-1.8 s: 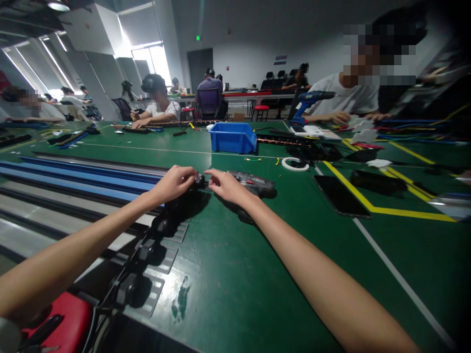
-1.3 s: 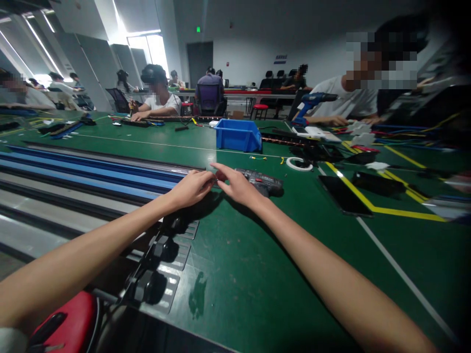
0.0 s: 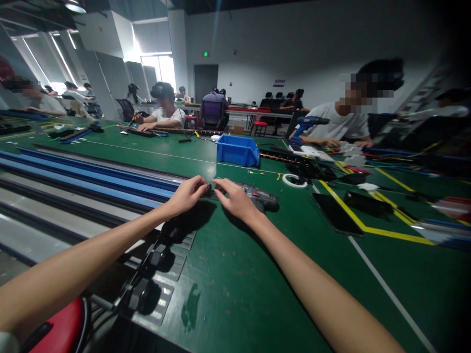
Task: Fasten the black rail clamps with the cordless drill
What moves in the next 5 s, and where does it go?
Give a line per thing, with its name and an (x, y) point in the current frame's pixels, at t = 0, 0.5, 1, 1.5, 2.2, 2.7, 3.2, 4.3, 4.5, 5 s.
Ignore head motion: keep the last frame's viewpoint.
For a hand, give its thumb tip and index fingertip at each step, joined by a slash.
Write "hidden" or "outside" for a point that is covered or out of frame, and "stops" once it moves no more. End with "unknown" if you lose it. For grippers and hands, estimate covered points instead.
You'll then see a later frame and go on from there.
black and red cordless drill: (258, 200) (253, 203) (259, 196) (276, 157) (257, 199) (260, 217) stops
left hand: (208, 186)/(207, 190) (200, 183)/(201, 185) (199, 184)/(199, 184) (195, 182)/(196, 183) (195, 180)/(195, 180) (198, 184)/(197, 183) stops
right hand: (218, 191)/(211, 181) (247, 202)/(262, 209) (251, 198)/(260, 198) (269, 164)/(274, 165) (267, 186)/(251, 193) (262, 199)/(248, 213) stops

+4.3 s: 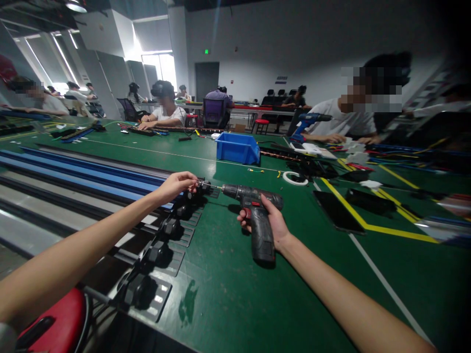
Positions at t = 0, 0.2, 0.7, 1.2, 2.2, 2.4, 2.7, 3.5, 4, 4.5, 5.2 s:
left hand: (197, 183)/(197, 182) (196, 184)/(197, 183) (197, 184)/(197, 183) (197, 184)/(197, 183) (197, 184)/(197, 183) (197, 185)/(197, 184) (196, 185)/(198, 184) (93, 315)/(100, 286) (117, 302)/(106, 295) (116, 303)/(108, 297) (104, 240)/(109, 226)

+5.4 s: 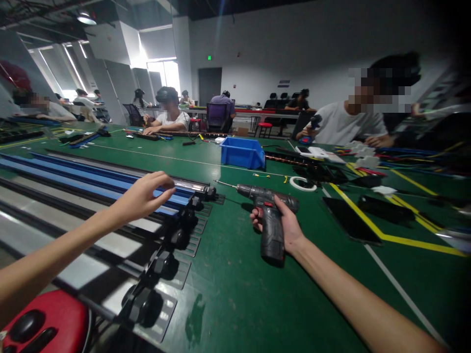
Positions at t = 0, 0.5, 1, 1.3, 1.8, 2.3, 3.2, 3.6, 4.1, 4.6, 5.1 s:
black and red cordless drill: (269, 213) (269, 202) (266, 199) (265, 199) (264, 199) (262, 200) (266, 201) (267, 201) (268, 199) (270, 200) (270, 203)
left hand: (173, 194)/(174, 191) (209, 193)/(206, 191) (208, 191)/(211, 182) (208, 191)/(211, 183) (207, 191)/(211, 183) (208, 192)/(203, 197) (209, 191)/(206, 193) (210, 186)/(204, 187) (219, 183)/(214, 181) (219, 174)/(217, 176) (212, 175)/(211, 178)
right hand: (272, 199)/(259, 208) (269, 190)/(262, 198) (264, 189)/(258, 198) (262, 189)/(257, 199) (261, 190)/(256, 199) (259, 190)/(256, 201) (264, 191)/(259, 197) (266, 191)/(259, 198) (268, 190)/(260, 197) (269, 190)/(262, 196) (270, 189)/(260, 201)

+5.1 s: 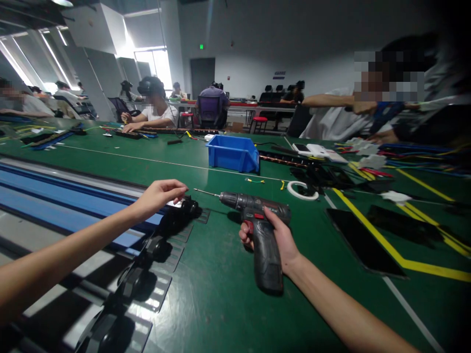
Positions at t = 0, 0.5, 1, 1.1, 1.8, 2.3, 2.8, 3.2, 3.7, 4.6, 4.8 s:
black and red cordless drill: (261, 228) (258, 228) (258, 229) (258, 229) (258, 223) (255, 225) (254, 224) (253, 224) (251, 224) (252, 223) (256, 224)
left hand: (186, 190)/(187, 192) (185, 194)/(188, 193) (187, 195)/(189, 195) (186, 196)/(189, 196) (185, 208)/(181, 205) (185, 210)/(179, 212) (185, 210)/(178, 212) (184, 211)/(178, 212) (185, 211)/(179, 212) (185, 207)/(179, 211) (168, 193)/(165, 197)
right hand: (262, 208)/(248, 226) (259, 209)/(245, 231) (258, 209)/(245, 232) (258, 209)/(245, 231) (257, 208)/(247, 220) (253, 208)/(247, 221) (252, 208)/(243, 224) (249, 207)/(241, 225) (246, 208)/(240, 226) (249, 208)/(241, 224) (254, 207)/(245, 221)

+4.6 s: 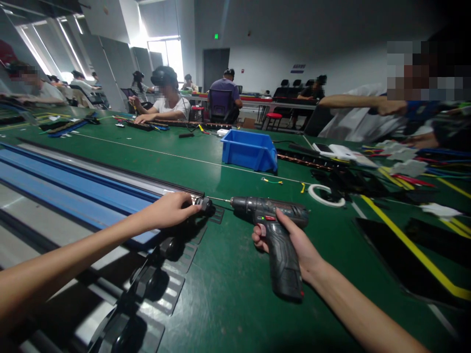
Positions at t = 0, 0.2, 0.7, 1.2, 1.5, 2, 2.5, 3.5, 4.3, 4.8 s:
black and red cordless drill: (275, 229) (280, 230) (279, 230) (279, 230) (279, 229) (279, 231) (291, 228) (341, 225) (275, 261) (274, 259)
left hand: (200, 205)/(193, 209) (183, 188)/(179, 193) (170, 205)/(189, 207) (178, 194)/(187, 191) (176, 205)/(191, 213) (167, 207)/(189, 213) (214, 216)/(225, 216) (303, 212)/(304, 212) (191, 197)/(193, 195) (191, 201)/(193, 200)
right hand: (273, 211)/(263, 229) (279, 211)/(268, 226) (279, 211)/(268, 224) (278, 211)/(267, 223) (277, 211)/(266, 222) (277, 211)/(264, 222) (299, 211)/(281, 219) (369, 214)/(340, 214) (280, 232)/(263, 250) (277, 235)/(260, 252)

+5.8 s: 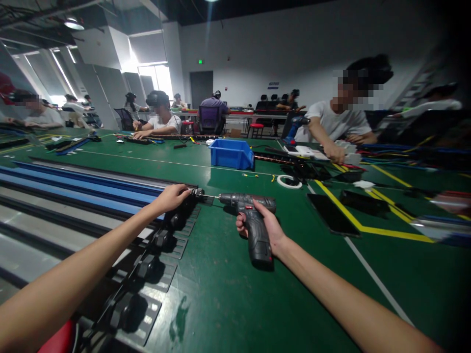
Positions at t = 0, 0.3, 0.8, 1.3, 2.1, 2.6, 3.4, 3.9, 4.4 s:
black and red cordless drill: (252, 218) (253, 218) (250, 217) (248, 217) (247, 215) (247, 216) (255, 206) (249, 206) (252, 208)
left hand: (191, 191)/(190, 195) (195, 189)/(188, 199) (195, 190)/(189, 199) (196, 190)/(187, 200) (196, 191)/(185, 195) (195, 190)/(185, 196) (164, 184)/(163, 188) (166, 185)/(164, 192) (167, 185)/(165, 191)
right hand: (252, 201)/(245, 212) (251, 202)/(244, 214) (247, 202)/(241, 214) (244, 201)/(239, 216) (241, 202)/(238, 215) (244, 201)/(237, 214) (255, 200)/(248, 206) (240, 211)/(251, 207) (198, 197)/(200, 186)

